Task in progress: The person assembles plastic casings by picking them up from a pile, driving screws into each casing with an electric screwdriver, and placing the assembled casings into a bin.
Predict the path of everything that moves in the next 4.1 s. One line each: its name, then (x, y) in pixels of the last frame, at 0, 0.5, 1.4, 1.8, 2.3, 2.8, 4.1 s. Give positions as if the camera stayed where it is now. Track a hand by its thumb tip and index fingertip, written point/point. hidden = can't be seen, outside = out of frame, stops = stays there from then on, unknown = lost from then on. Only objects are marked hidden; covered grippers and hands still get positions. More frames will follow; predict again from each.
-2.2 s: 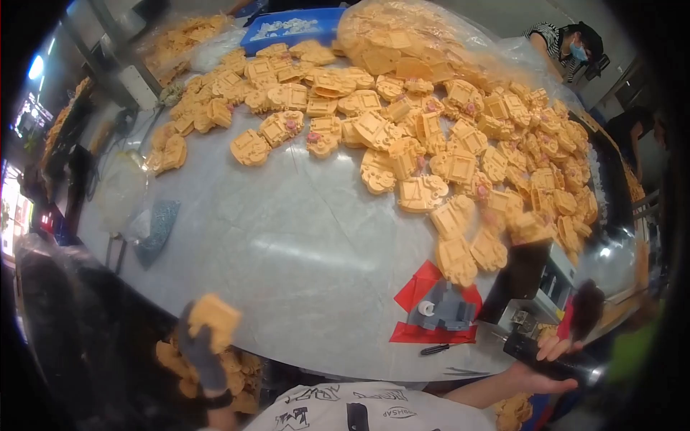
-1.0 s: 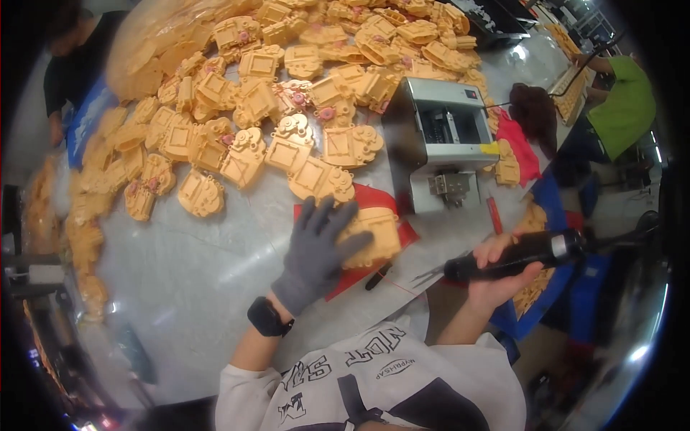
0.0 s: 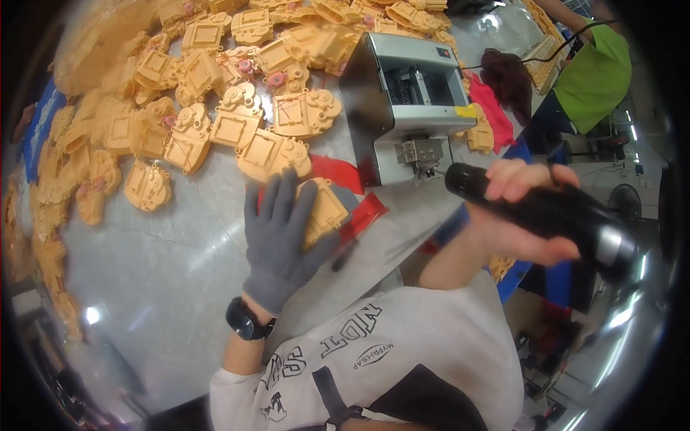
black electric screwdriver: (539, 212) (482, 254) (405, 225) (401, 219) (521, 156) (408, 290) (539, 183)
left hand: (338, 235)/(315, 184) (319, 249)/(285, 206) (322, 253)/(291, 211) (328, 250)/(292, 206) (324, 248)/(288, 208) (318, 252)/(285, 207) (317, 250)/(288, 209)
right hand: (567, 273)/(561, 158) (523, 325)/(493, 219) (446, 307)/(388, 181) (433, 301)/(386, 184) (564, 178)/(517, 112) (452, 372)/(402, 234) (590, 225)/(555, 135)

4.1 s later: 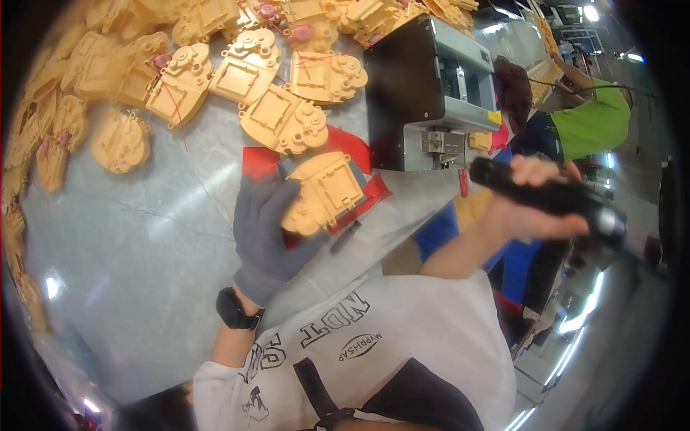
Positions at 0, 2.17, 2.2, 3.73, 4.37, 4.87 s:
black electric screwdriver: (548, 198) (409, 412) (427, 409) (507, 249) (541, 176) (489, 255)
yellow plastic casing: (321, 193) (309, 200) (309, 224) hidden hidden hidden
yellow plastic casing: (120, 141) (120, 141) (120, 141) (343, 200) (328, 193) (318, 192)
left hand: (316, 230)/(295, 183) (292, 230)/(255, 185) (297, 245)/(263, 193) (303, 244)/(328, 188) (309, 235)/(288, 191) (314, 224)/(296, 186)
right hand: (585, 243)/(569, 162) (555, 358)/(504, 423) (550, 374)/outside (536, 278)/(514, 238) (561, 214)/(532, 129) (502, 332)/(494, 209)

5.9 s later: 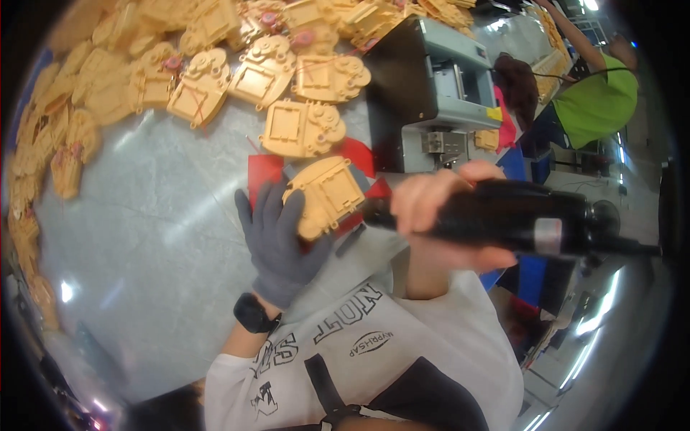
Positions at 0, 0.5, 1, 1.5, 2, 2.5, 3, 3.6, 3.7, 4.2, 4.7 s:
black electric screwdriver: (487, 217) (534, 172) (450, 296) (423, 293) (413, 290) (362, 218) (439, 210) (540, 199) (549, 212) (539, 171) (459, 290)
yellow plastic casing: (322, 196) (342, 219) (279, 229) (254, 234) (235, 241) (247, 257) (263, 277) (320, 216) (345, 220) (343, 214) (289, 231)
left hand: (322, 229)/(302, 190) (321, 227)/(299, 193) (322, 229)/(302, 190) (334, 235)/(311, 195) (337, 238)/(309, 192) (345, 228)/(314, 187) (342, 224)/(309, 187) (320, 228)/(298, 192) (326, 230)/(302, 194) (322, 227)/(295, 190) (331, 235)/(298, 186)
right hand: (517, 282)/(487, 166) (561, 203)/(527, 128) (466, 366)/(451, 250) (456, 370)/(429, 255) (424, 340)/(402, 237) (492, 209)/(454, 143) (554, 154)/(553, 137) (569, 244)/(554, 158) (572, 258)/(563, 170) (568, 205)/(535, 139) (490, 359)/(470, 255)

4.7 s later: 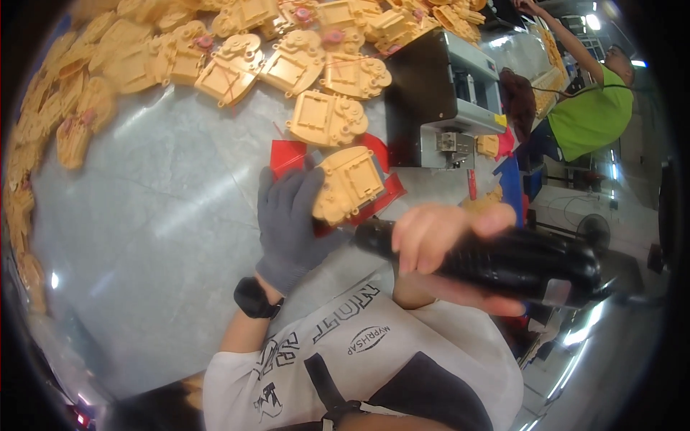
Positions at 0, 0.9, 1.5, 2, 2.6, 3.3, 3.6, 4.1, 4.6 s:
black electric screwdriver: (480, 256) (452, 163) (423, 150) (513, 225) (510, 217) (509, 238) (508, 237) (508, 233) (504, 228)
yellow plastic casing: (327, 119) (327, 119) (327, 119) (327, 119) (327, 119) (300, 100) (372, 153) (340, 156) (342, 185)
left hand: (344, 224)/(319, 172) (347, 223)/(315, 169) (348, 223)/(317, 169) (326, 211)/(301, 167) (139, 388)/(129, 396) (323, 130)/(319, 94) (345, 194)/(379, 167) (331, 204)/(355, 165) (308, 227)/(332, 195)
right hand: (509, 326)/(490, 220) (500, 256)/(434, 97) (474, 254)/(408, 86) (562, 267)/(557, 188) (547, 238)/(524, 189) (538, 258)/(525, 209) (537, 258)/(521, 210) (537, 251)/(518, 208) (538, 247)/(518, 203)

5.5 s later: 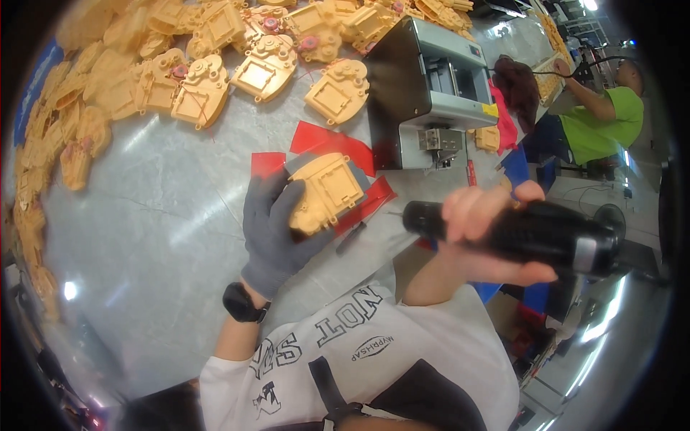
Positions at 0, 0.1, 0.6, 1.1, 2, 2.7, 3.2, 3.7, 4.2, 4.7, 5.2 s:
black electric screwdriver: (512, 232) (501, 233) (468, 214) (460, 226) (542, 195) (435, 295) (398, 275) (414, 259) (533, 155) (544, 169) (497, 223)
right hand: (549, 287)/(526, 182) (538, 296)/(512, 183) (506, 285)/(460, 162) (487, 313)/(460, 174) (578, 237)/(555, 154) (471, 370)/(455, 257) (410, 351)/(371, 228) (435, 329)/(388, 221) (559, 178)/(525, 120) (570, 210)/(546, 129) (538, 300)/(505, 162)

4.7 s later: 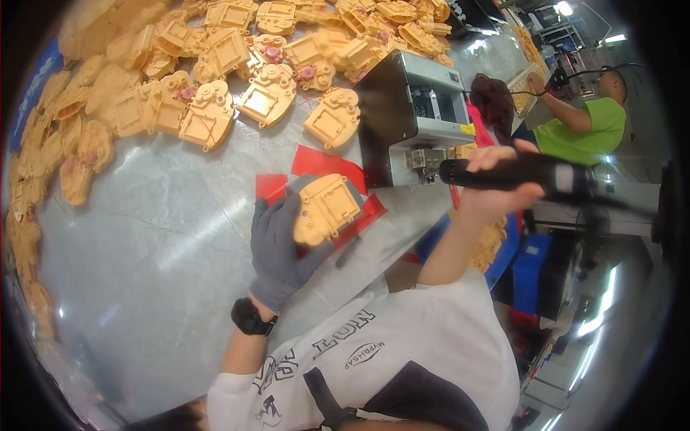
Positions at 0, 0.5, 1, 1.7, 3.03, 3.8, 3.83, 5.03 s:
black electric screwdriver: (517, 176) (479, 221) (398, 170) (388, 166) (469, 207) (485, 220) (489, 223) (479, 220)
yellow plastic casing: (326, 209) (326, 209) (321, 210) (323, 211) (190, 336) hidden hidden hidden
yellow plastic casing: (332, 117) (332, 117) (332, 117) (332, 117) (332, 117) (332, 117) (332, 116) (296, 215)
left hand: (323, 242)/(296, 196) (328, 240)/(294, 191) (326, 243)/(290, 194) (334, 242)/(295, 195) (195, 354)/(167, 344) (301, 101)/(336, 77) (321, 108)/(350, 91) (290, 216)/(276, 181)
right hand: (543, 207)/(518, 141) (521, 280)/(481, 172) (462, 239)/(366, 117) (447, 247)/(365, 115) (518, 228)/(484, 176) (508, 242)/(481, 197) (512, 246)/(486, 200) (509, 231)/(479, 195)

